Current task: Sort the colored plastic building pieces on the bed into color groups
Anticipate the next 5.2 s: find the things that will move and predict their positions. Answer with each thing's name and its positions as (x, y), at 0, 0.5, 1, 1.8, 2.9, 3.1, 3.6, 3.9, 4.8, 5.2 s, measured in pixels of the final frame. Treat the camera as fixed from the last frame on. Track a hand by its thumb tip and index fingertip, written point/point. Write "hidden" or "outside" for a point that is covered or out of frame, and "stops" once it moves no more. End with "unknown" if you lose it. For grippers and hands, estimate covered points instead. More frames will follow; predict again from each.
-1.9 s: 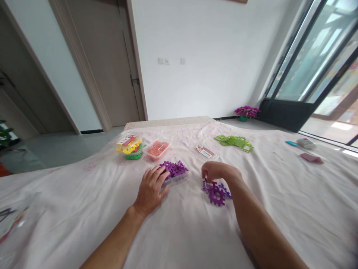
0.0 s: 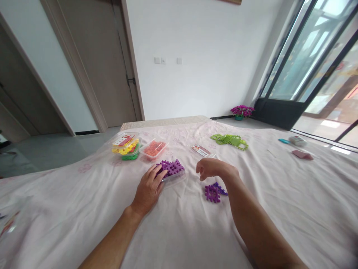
purple square window piece: (213, 194) (214, 197) (196, 170) (174, 165) hidden hidden hidden hidden hidden hidden
dark purple triangular piece: (221, 190) (221, 190) (221, 190) (221, 190) (207, 172) (191, 156) (162, 158) (160, 161) (163, 164) hidden
right hand: (203, 181)/(197, 174) (214, 195)/(204, 189) (198, 165)/(197, 165) (181, 164)/(176, 162) (208, 172)/(206, 171) (193, 155)/(189, 154) (164, 155)/(160, 154) (165, 155)/(161, 157) (167, 159)/(163, 161) (191, 147)/(188, 143)

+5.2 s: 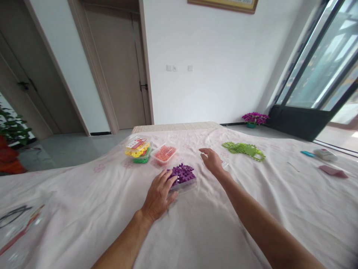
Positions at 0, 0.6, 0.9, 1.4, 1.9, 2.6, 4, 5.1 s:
clear labeled plastic lid: (222, 163) (216, 158) (213, 158) (195, 162) (185, 171) (185, 172) (183, 174) (186, 183)
left hand: (176, 192)/(177, 177) (173, 187)/(170, 170) (171, 184)/(167, 168) (165, 179)/(163, 167) (162, 173)/(159, 167) (163, 173)/(160, 172) (162, 167)/(159, 173) (164, 178)/(160, 185)
right hand: (203, 155)/(200, 150) (213, 165)/(221, 159) (212, 164)/(219, 154) (200, 175)/(193, 160) (192, 172)/(189, 165) (193, 173)/(202, 181) (192, 174)/(199, 179) (186, 160)/(192, 165)

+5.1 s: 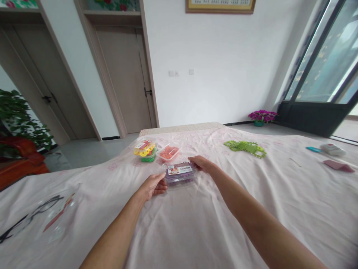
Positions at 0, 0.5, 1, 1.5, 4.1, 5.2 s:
clear plastic box of purple pieces: (180, 176) (180, 176) (181, 176) (181, 177) (138, 177) (138, 177)
clear labeled plastic lid: (180, 169) (180, 169) (180, 169) (180, 170) (137, 170) (137, 170)
clear plastic box: (61, 222) (61, 222) (61, 222) (61, 222) (156, 190) (183, 179)
clear labeled plastic lid: (59, 213) (59, 213) (59, 213) (59, 213) (156, 187) (224, 157)
left hand: (167, 172)/(164, 179) (168, 173)/(164, 178) (168, 173)/(164, 179) (169, 175)/(163, 178) (153, 206)/(159, 192) (183, 179)/(180, 164)

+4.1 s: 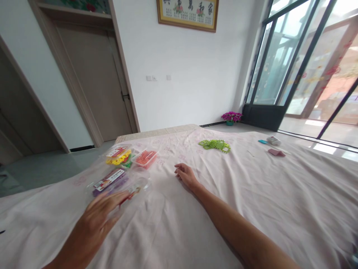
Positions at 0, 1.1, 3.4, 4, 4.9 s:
clear plastic box: (131, 198) (160, 178) (164, 175) (161, 177) (148, 184)
clear labeled plastic lid: (130, 194) (194, 153) hidden hidden hidden
pile of lime green building pieces: (215, 145) (215, 145) (215, 145) (215, 145) (191, 182)
left hand: (119, 214)/(126, 198) (157, 181)/(154, 167) (157, 181)/(155, 168) (155, 180)/(155, 173) (144, 186)/(146, 184)
right hand: (178, 172)/(174, 168) (203, 156)/(199, 152) unknown

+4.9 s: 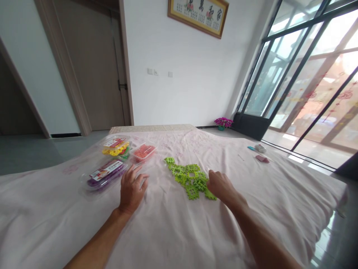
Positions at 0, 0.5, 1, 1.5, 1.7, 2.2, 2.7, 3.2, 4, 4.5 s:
clear plastic box: (150, 177) (149, 173) (149, 172) (150, 172) (151, 172) (150, 173) (152, 170) stops
pile of lime green building pieces: (191, 179) (177, 172) stops
lime green building piece: hidden hidden hidden (181, 155) (176, 150) (147, 162) stops
lime green building piece: hidden hidden hidden hidden hidden hidden (172, 173) (171, 173) (172, 170) (153, 164)
left hand: (146, 179)/(148, 177) (139, 173)/(137, 164) (136, 169)/(134, 163) (146, 175)/(136, 161) (148, 178)/(139, 162) (149, 180)/(141, 162) (146, 178)/(140, 163) (151, 182)/(150, 171) (150, 181)/(148, 180) (151, 179)/(149, 178)
right hand: (213, 180)/(211, 180) (203, 153)/(200, 147) (190, 162)/(185, 155) (183, 162)/(182, 154) (177, 158)/(177, 149) (154, 169)/(151, 159) (172, 178)/(169, 170) (173, 171)/(171, 169) (173, 171)/(173, 167) (167, 163)/(161, 160)

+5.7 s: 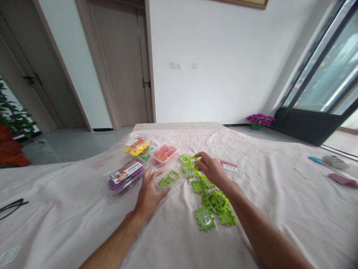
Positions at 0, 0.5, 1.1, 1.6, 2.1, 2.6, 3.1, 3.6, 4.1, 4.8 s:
lime green building piece: (194, 159) (176, 176) hidden hidden hidden hidden hidden hidden hidden hidden
lime green building piece: hidden hidden (199, 170) (200, 157) (179, 174) hidden hidden hidden hidden hidden
lime green square frame piece: hidden hidden hidden hidden hidden (193, 175) (193, 174) (191, 156) (165, 181) (165, 181)
right hand: (197, 162)/(194, 158) (188, 160)/(183, 156) (201, 175)/(198, 165) (202, 159)/(202, 158) (183, 165)/(181, 161) (196, 170)/(194, 163) (196, 178)/(196, 169) (198, 157)/(196, 157) (187, 162)/(183, 159) (193, 169)/(190, 167)

